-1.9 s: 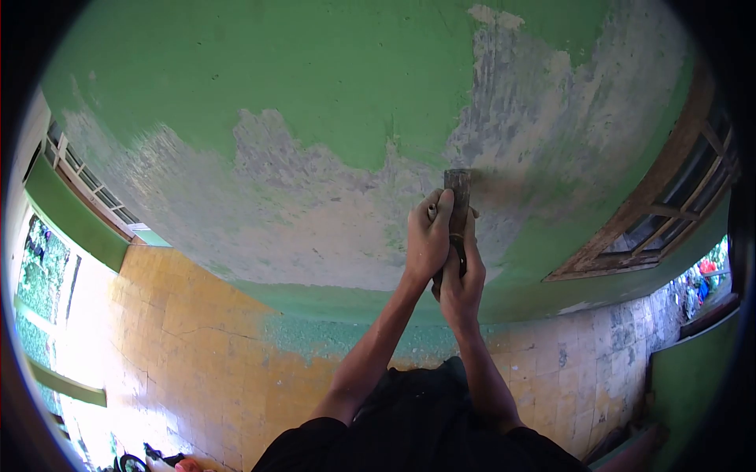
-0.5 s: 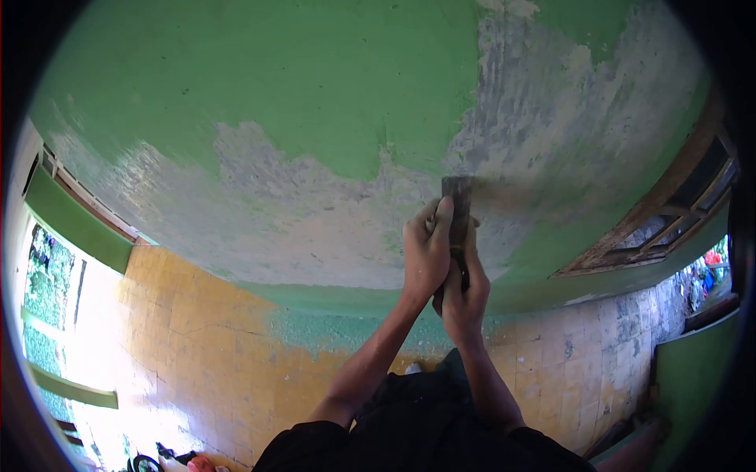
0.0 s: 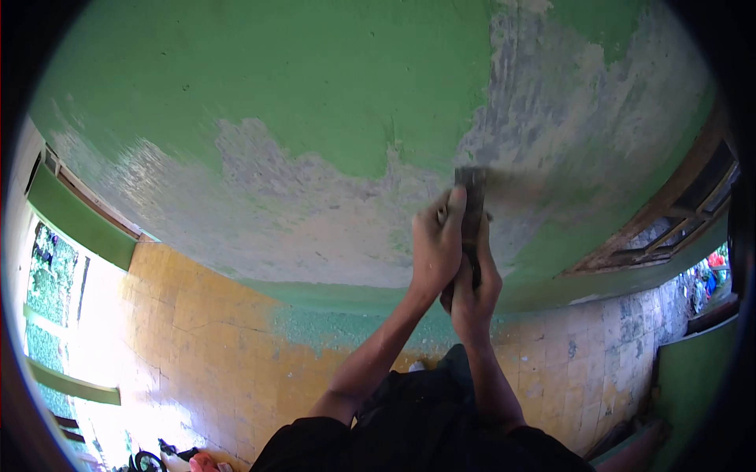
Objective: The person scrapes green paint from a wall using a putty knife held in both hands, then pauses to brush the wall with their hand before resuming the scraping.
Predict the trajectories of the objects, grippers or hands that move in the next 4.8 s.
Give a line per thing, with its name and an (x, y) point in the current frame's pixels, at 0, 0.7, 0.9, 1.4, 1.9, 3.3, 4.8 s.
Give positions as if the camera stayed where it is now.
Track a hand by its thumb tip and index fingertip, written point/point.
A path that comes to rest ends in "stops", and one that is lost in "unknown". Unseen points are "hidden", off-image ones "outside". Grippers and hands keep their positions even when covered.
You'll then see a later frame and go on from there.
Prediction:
metal putty knife with dark handle: (469, 232) (474, 236) (473, 236) (490, 227) (492, 218) (512, 166) (515, 190)
left hand: (460, 190)/(476, 210) (460, 192)/(481, 214) (461, 190)/(481, 211) (476, 176)/(496, 200) (478, 167)/(499, 193) (491, 119)/(515, 155) (499, 129)/(522, 167)
right hand: (464, 265)/(477, 222) (468, 263)/(481, 220) (472, 258)/(486, 214) (485, 254)/(496, 206) (492, 241)/(503, 193) (506, 219)/(518, 151) (507, 229)/(522, 162)

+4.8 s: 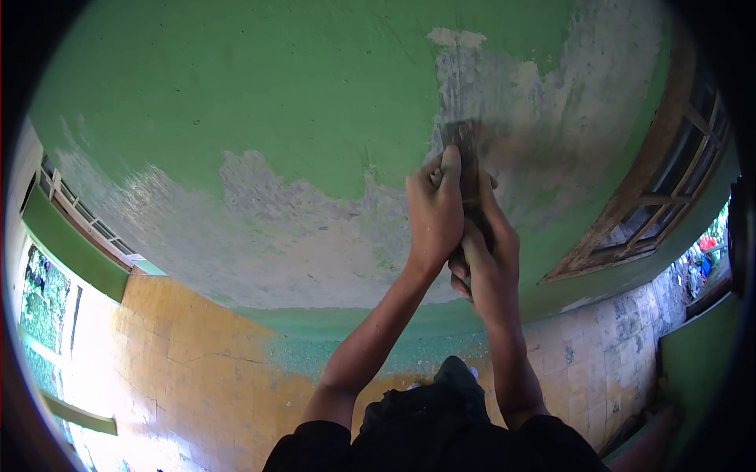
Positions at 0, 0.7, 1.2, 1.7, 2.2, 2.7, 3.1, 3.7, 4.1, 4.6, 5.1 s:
metal putty knife with dark handle: (470, 196) (466, 197) (467, 190) (469, 175) (469, 188) (466, 184) (466, 182) (469, 175) (473, 155) (471, 163) (470, 178)
left hand: (451, 147)/(476, 176) (445, 147)/(469, 174) (445, 135)/(472, 170) (447, 115)/(473, 153) (449, 126)/(474, 159) (443, 126)/(474, 155) (444, 122)/(473, 157) (444, 112)/(475, 148) (444, 104)/(467, 141) (446, 105)/(478, 137) (444, 114)/(471, 149)
right hand: (466, 227)/(475, 173) (462, 220)/(472, 165) (463, 223)/(472, 169) (467, 211)/(471, 156) (467, 209)/(472, 155) (463, 213)/(469, 159) (465, 210)/(468, 157) (466, 201)/(469, 143) (471, 194)/(471, 135) (467, 197)/(470, 140) (465, 203)/(468, 150)

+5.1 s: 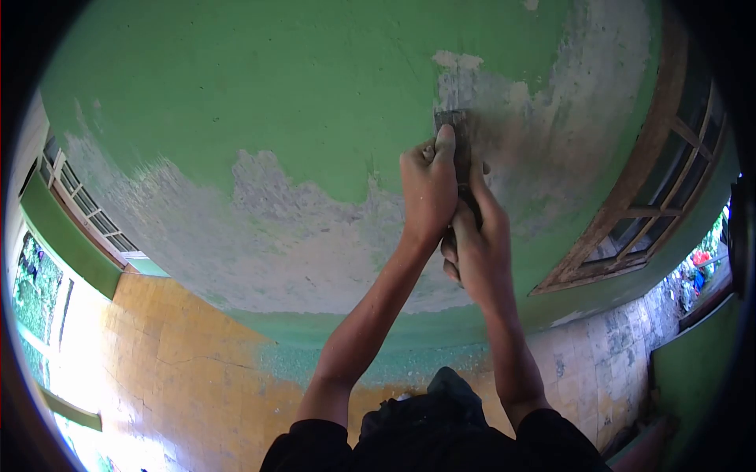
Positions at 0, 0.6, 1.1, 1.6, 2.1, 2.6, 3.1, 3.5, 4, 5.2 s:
metal putty knife with dark handle: (464, 184) (497, 359) (497, 326) (489, 241) (473, 178) (474, 181) (472, 180) (467, 180) (466, 187) (459, 186)
left hand: (443, 127)/(466, 159) (365, 405)/(365, 403) (362, 435)/(362, 438) (442, 241)/(451, 238) (455, 172)/(465, 123) (453, 165)/(462, 126) (452, 167)/(461, 128) (444, 160)/(454, 120) (441, 162)/(451, 121) (416, 184)/(409, 134)
right hand: (460, 205)/(463, 159) (494, 367)/(498, 350) (486, 437)/(489, 433) (491, 271)/(494, 224) (479, 202)/(476, 162) (479, 209)/(475, 165) (475, 211)/(473, 167) (471, 209)/(468, 163) stops

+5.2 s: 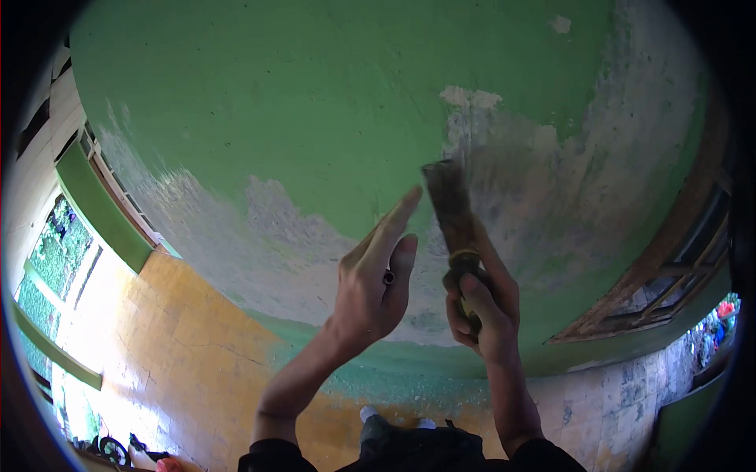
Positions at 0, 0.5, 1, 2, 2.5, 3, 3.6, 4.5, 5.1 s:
metal putty knife with dark handle: (461, 245) (466, 224) (472, 233) (477, 216) (476, 209) (479, 207) (493, 196) (497, 208) (484, 214)
left hand: (409, 241)/(405, 187) (444, 154)/(451, 196) (449, 160)/(447, 207) (452, 130)/(453, 184) (451, 128)/(454, 184) (451, 123)/(453, 179) (468, 131)/(476, 183) (468, 136)/(473, 187) (457, 144)/(462, 195)
right hand: (469, 279)/(475, 220) (463, 262)/(477, 205) (471, 269)/(481, 212) (474, 254)/(487, 192) (473, 254)/(490, 189) (477, 253)/(492, 186) (488, 247)/(500, 174) (491, 247)/(503, 180) (476, 253)/(491, 185)

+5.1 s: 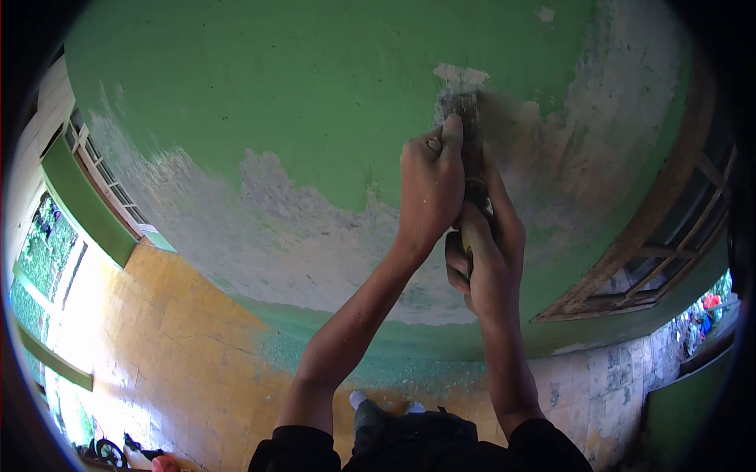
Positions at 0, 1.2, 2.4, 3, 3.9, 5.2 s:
metal putty knife with dark handle: (474, 177) (474, 158) (459, 175) (458, 193) (460, 178) hidden
left hand: (449, 115)/(453, 162) (452, 102)/(450, 152) (441, 108)/(440, 158) (438, 124)/(436, 171) (440, 109)/(439, 159) outside
right hand: (469, 211)/(479, 152) (471, 199)/(476, 144) (447, 208)/(461, 151) (448, 223)/(459, 166) (449, 209)/(466, 149) outside/(475, 471)

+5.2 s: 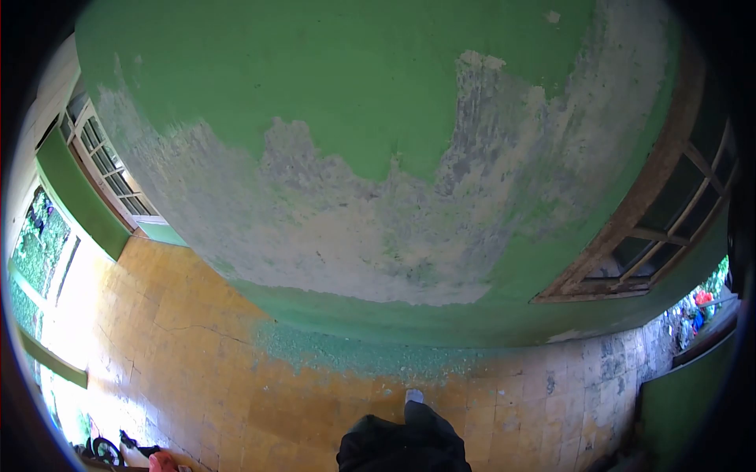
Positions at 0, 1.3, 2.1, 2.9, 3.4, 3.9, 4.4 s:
metal putty knife with dark handle: hidden (480, 281) (451, 203) (457, 202) (461, 200) (460, 203) (463, 195)
left hand: (329, 466)/(325, 468) (309, 431)/(309, 433) (448, 165)/(465, 187) (454, 162)/(464, 194) (456, 159)/(466, 190) (456, 161)/(467, 190) (460, 150)/(469, 182)
right hand: (475, 458)/(480, 453) (463, 307)/(484, 271) (441, 230)/(461, 190) (450, 226)/(466, 184) (452, 225)/(465, 183) (455, 226)/(467, 183) (458, 215)/(472, 170)

